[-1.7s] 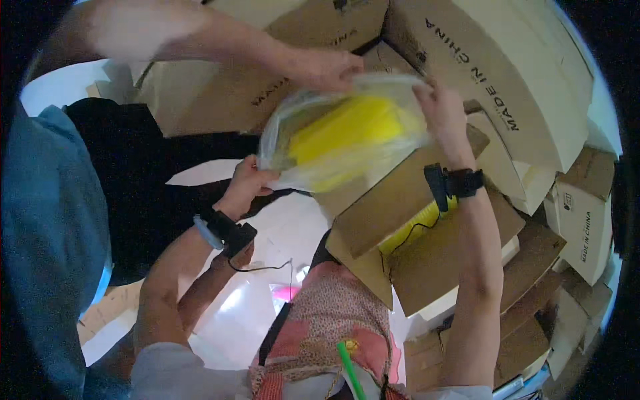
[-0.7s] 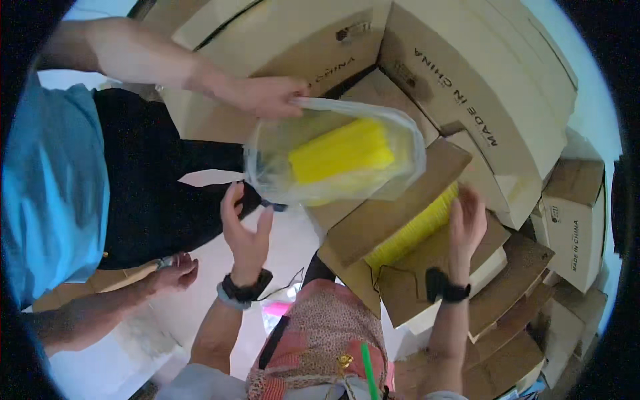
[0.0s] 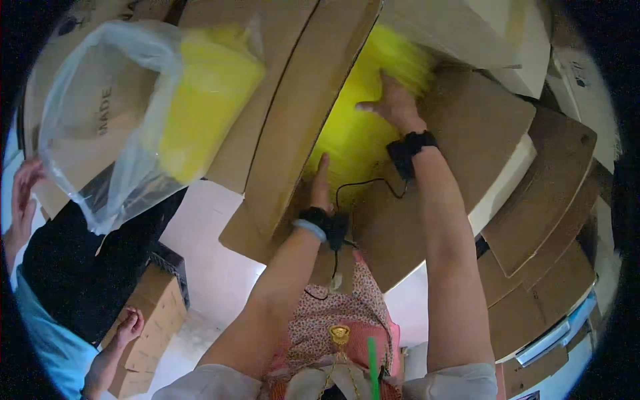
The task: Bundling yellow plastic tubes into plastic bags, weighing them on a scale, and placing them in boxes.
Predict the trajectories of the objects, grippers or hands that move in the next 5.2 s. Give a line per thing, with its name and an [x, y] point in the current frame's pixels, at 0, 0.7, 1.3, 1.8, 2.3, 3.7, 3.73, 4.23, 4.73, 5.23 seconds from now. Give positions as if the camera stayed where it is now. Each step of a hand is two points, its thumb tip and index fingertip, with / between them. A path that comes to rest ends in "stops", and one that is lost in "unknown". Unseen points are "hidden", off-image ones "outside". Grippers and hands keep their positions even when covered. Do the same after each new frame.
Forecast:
clear plastic bag of yellow tubes: [158, 112] [158, 112] [158, 112] [158, 112] [158, 112] [158, 139] [163, 140] [181, 129] [154, 151] [154, 151]
bundle of yellow plastic tubes: [352, 135] [340, 177] [444, 253] [71, 298] [129, 147] [144, 143] [149, 144] hidden hidden hidden
left hand: [332, 147]/[335, 163] [325, 179]/[335, 173] [412, 321]/[384, 229] [71, 335]/[81, 283] [117, 144]/[148, 146] [174, 251]/[168, 237] [176, 256]/[171, 244] [171, 241]/[173, 222] [289, 337]/[298, 325] [325, 199]/[319, 181]
right hand: [359, 110]/[379, 72] [331, 186]/[346, 152] [400, 320]/[428, 260] [85, 325]/[83, 276] [130, 149]/[152, 127] [176, 59]/[178, 15] [182, 48]/[178, 14] [183, 16]/outside [361, 179]/[366, 174] [373, 154]/[390, 141]

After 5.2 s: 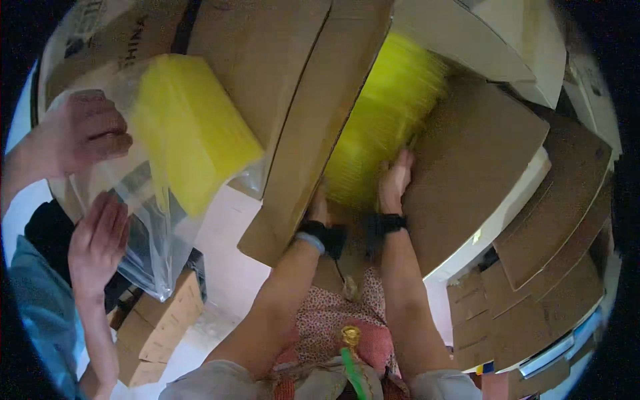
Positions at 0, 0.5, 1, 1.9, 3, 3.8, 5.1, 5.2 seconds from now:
bundle of yellow plastic tubes: hidden [378, 154] [354, 150] [371, 184] [155, 274] [155, 183] hidden hidden
bundle of yellow plastic tubes: hidden hidden hidden hidden hidden hidden [376, 159] [362, 164]
left hand: [336, 202]/[330, 185] [340, 177]/[351, 180] [307, 172]/[317, 177] [369, 185]/[379, 174] [117, 207]/[155, 200] [110, 159]/[137, 146] [340, 165]/[354, 163] [326, 165]/[336, 162]
right hand: [382, 157]/[399, 144] [385, 88]/[392, 58] [362, 107]/[378, 73] [382, 203]/[378, 163] [91, 237]/[115, 231] [140, 145]/[168, 95] [373, 107]/[385, 73] [343, 128]/[361, 87]

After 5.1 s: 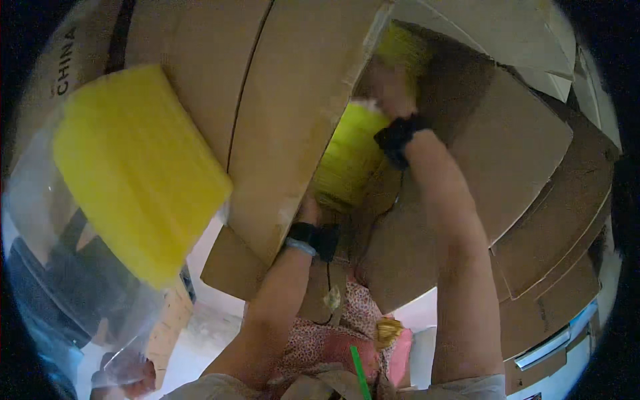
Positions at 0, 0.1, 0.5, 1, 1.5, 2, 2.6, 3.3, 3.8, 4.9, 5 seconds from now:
bundle of yellow plastic tubes: [350, 155] [333, 162] [331, 202] [349, 239] [353, 296] [358, 292] [411, 204] hidden [94, 380] [65, 258] [62, 265]
left hand: [307, 164]/[325, 158] [292, 163]/[305, 157] [289, 175]/[311, 160] [329, 201]/[354, 188] [342, 281]/[356, 239] [341, 287]/[344, 240] [392, 198]/[400, 184] unknown
right hand: [345, 92]/[360, 50] [307, 120]/[329, 69] [303, 173]/[308, 148] [357, 221]/[343, 184] [356, 252]/[350, 215] [342, 265]/[354, 226] [410, 185]/[409, 146] unknown

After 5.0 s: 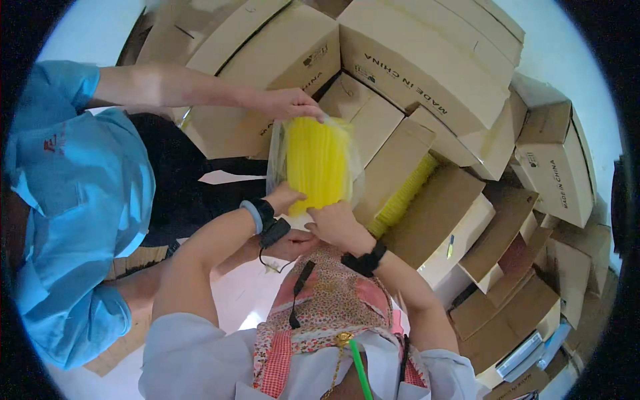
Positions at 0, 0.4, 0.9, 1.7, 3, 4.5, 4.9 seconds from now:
clear plastic bag of yellow tubes: [315, 168] [315, 168] [315, 168] [315, 168] [315, 168] [315, 168] [308, 157]
bundle of yellow plastic tubes: hidden hidden [384, 209] [388, 222] [417, 222] [308, 157] [307, 156]
left hand: [306, 194]/[305, 182] [314, 178]/[314, 158] [381, 217]/[377, 216] [379, 212]/[386, 216] [423, 229]/[425, 225] [294, 156]/[284, 138] [299, 90]/[301, 74]
right hand: [317, 228]/[316, 214] [380, 244]/[384, 239] [393, 203]/[399, 192] [391, 210]/[385, 202] [422, 236]/[427, 221] [309, 211]/[312, 183] [327, 226]/[328, 215]

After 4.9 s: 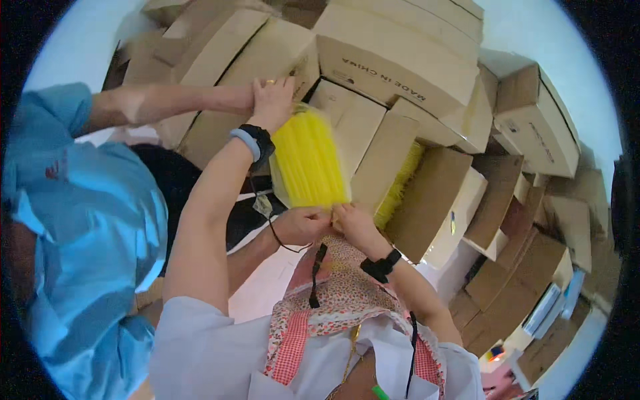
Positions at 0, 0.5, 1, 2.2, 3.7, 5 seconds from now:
clear plastic bag of yellow tubes: [308, 162] [307, 161] [309, 163] [514, 319] [565, 328] [563, 324]
left hand: [291, 101]/[291, 86] [296, 108]/[290, 101] [260, 123]/[254, 124] unknown
right hand: [338, 223]/[336, 212] [338, 221]/[339, 210] [348, 222]/[349, 217] [525, 384]/[528, 379] [553, 373]/[553, 373] unknown

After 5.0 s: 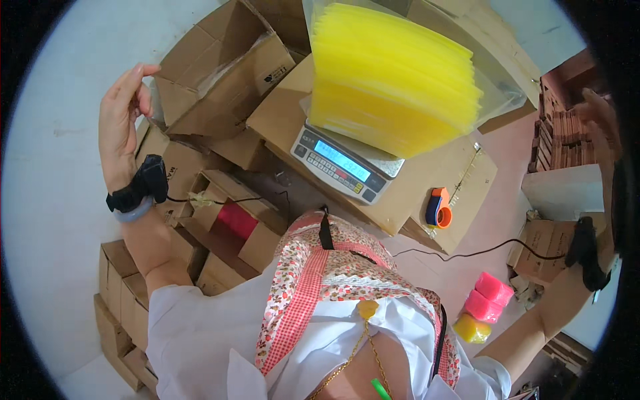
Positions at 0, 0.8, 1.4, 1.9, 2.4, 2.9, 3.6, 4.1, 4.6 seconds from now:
single yellow plastic tube: hidden hidden hidden hidden hidden [231, 317] [255, 156] [415, 16] [420, 36]
left hand: [139, 67]/[157, 68] [247, 239]/[254, 236] [271, 323]/[276, 319] [245, 331]/[247, 332] [270, 314]/[269, 315] [242, 331]/[239, 329] [177, 227]/[171, 202] outside outside
right hand: [592, 124]/[588, 92] [469, 286]/[459, 255] [415, 284]/[392, 270] [411, 279]/[407, 269] [350, 320]/[352, 321] [376, 326]/[374, 321] [425, 281]/[423, 278] [399, 286]/[400, 283] [482, 234]/[485, 222]

